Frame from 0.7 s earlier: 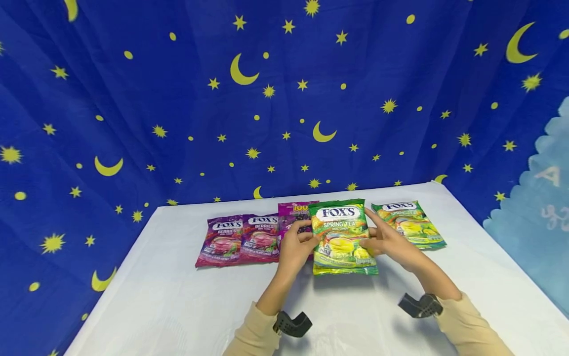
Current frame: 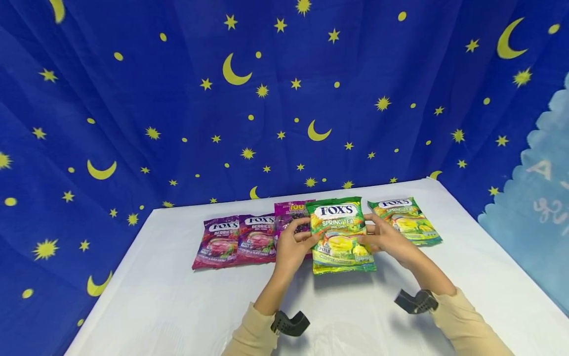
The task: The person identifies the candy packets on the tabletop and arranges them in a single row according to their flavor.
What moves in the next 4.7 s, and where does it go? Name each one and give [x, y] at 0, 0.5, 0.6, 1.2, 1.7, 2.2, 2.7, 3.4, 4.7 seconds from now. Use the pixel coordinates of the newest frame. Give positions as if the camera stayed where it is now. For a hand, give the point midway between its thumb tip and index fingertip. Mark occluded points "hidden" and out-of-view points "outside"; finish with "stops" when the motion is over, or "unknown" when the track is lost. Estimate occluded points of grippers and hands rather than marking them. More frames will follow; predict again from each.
green Fox's Spring Tea candy packet: [340, 235] [341, 236] [341, 236] [345, 237] [354, 228] [353, 220] [348, 225] stops
left hand: [314, 227] [315, 228] [315, 228] [320, 230] [330, 223] [329, 218] [327, 223] [328, 222] [345, 219]
right hand: [355, 226] [357, 227] [357, 227] [363, 229] [373, 222] [369, 213] [362, 220] [364, 223] [380, 220]

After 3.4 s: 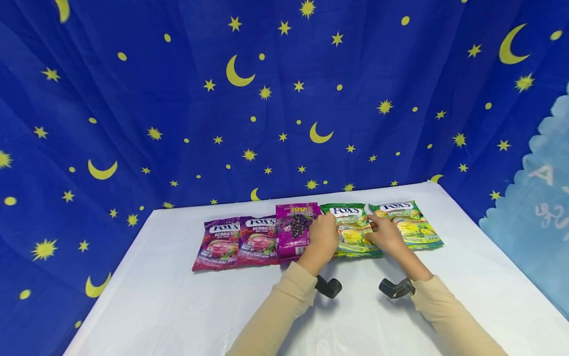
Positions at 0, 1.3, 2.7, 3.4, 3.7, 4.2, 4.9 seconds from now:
green Fox's Spring Tea candy packet: [405, 224] [405, 224] [405, 228] [404, 240] [404, 242] [393, 251] [362, 249]
left hand: [330, 225] [347, 222] [386, 238] [385, 243] [381, 246] [368, 253] [338, 250]
right hand: [365, 226] [382, 222] [426, 225] [425, 236] [425, 238] [412, 244] [379, 241]

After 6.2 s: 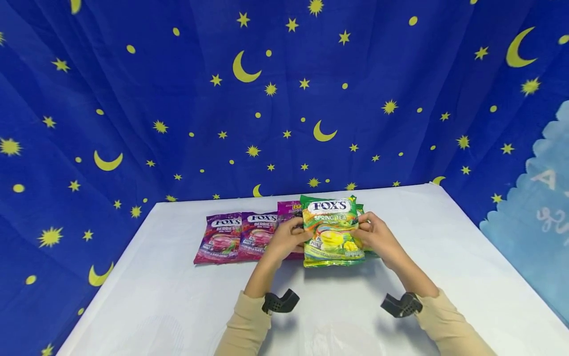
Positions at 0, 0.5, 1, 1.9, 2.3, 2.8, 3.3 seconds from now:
green Fox's Spring Tea candy packet: [333, 230] [333, 231] [334, 232] [364, 224] [378, 223] [392, 223] hidden
left hand: [309, 228] [309, 229] [312, 228] [344, 220] [354, 218] [365, 222] unknown
right hand: [351, 227] [352, 229] [356, 232] [380, 219] [395, 219] [409, 221] unknown

